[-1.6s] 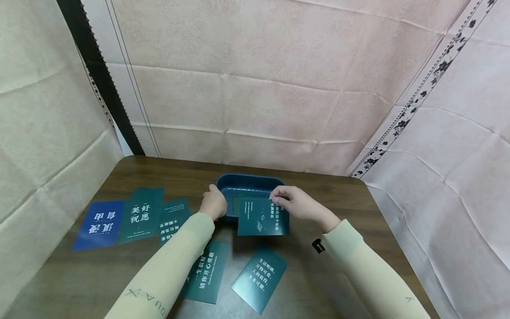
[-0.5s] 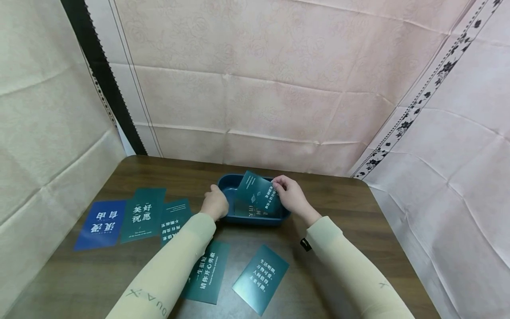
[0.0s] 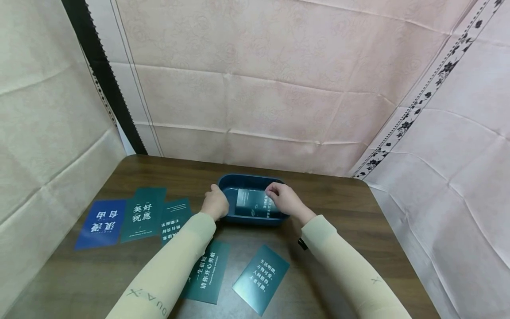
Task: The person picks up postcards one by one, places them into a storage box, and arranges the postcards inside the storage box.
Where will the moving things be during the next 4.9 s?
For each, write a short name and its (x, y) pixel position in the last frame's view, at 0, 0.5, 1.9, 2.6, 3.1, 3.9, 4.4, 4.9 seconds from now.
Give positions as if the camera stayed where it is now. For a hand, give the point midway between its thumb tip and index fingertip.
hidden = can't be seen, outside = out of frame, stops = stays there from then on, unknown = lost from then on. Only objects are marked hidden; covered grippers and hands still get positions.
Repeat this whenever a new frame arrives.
right hand: (264, 193) (262, 197) (258, 203) (259, 197) (256, 207) (250, 243) (251, 264) (254, 269)

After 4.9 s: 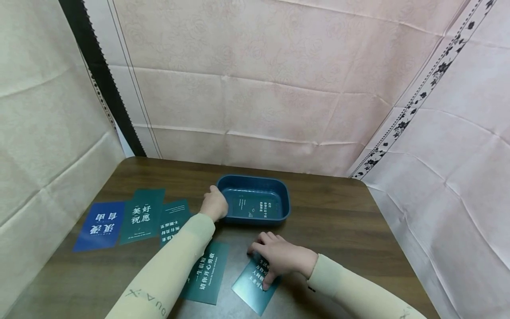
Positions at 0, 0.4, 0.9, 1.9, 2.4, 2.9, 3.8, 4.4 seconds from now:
green postcard with four short text lines: (260, 279) (260, 279) (258, 279) (259, 277) (260, 275) (263, 276) (263, 275) (264, 266)
right hand: (253, 269) (254, 269) (253, 270) (256, 267) (257, 267) (257, 267) (259, 256) (262, 245)

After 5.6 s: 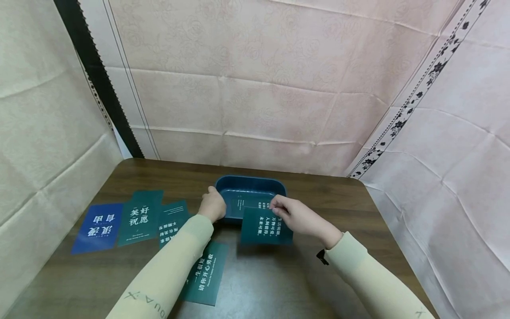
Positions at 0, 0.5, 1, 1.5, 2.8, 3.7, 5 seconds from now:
green postcard with four short text lines: (267, 226) (267, 201) (263, 186) (255, 196) (253, 205) stops
right hand: (270, 211) (277, 189) (276, 179) (263, 187) (253, 200) (253, 204) (228, 247)

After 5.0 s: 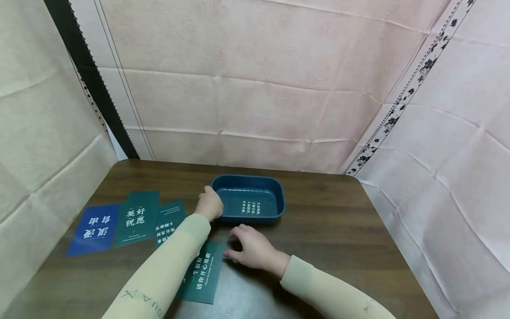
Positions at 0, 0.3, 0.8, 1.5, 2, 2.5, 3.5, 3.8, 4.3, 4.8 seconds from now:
green postcard with two long text lines: (202, 270) (202, 270) (203, 270) (205, 269) (211, 264) (231, 259) (265, 242) (262, 207) (258, 195) (251, 197)
right hand: (225, 246) (221, 250) (218, 254) (225, 248) (233, 246) (253, 241) (285, 222) (286, 202) (276, 195) (269, 194)

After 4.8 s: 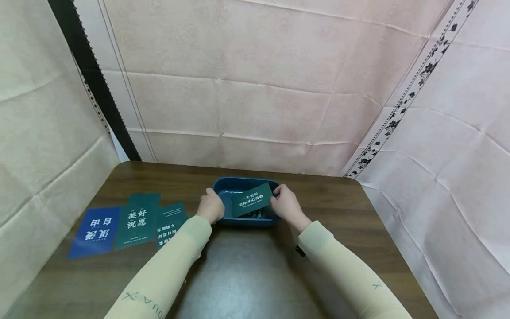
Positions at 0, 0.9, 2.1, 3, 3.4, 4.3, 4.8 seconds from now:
left hand: (213, 200) (213, 200) (214, 200) (208, 188) (195, 199) (184, 224) (171, 220)
right hand: (270, 197) (264, 209) (276, 183) (279, 191) stops

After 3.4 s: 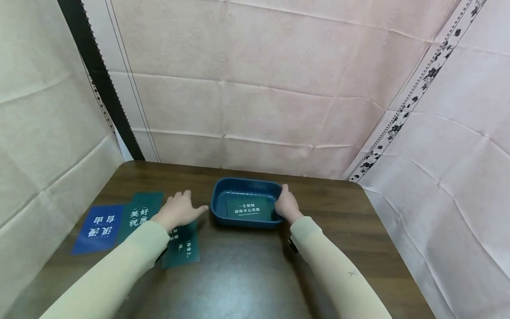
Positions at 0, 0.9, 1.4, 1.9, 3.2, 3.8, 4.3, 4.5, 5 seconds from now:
green postcard with three bold text lines: (175, 230) (176, 226) (176, 226) (177, 224) (182, 223) (186, 224) (184, 218) (186, 217) (189, 214)
left hand: (196, 199) (185, 224) (172, 219) (172, 218) (178, 214) (178, 210) (178, 202) (180, 200) (181, 197)

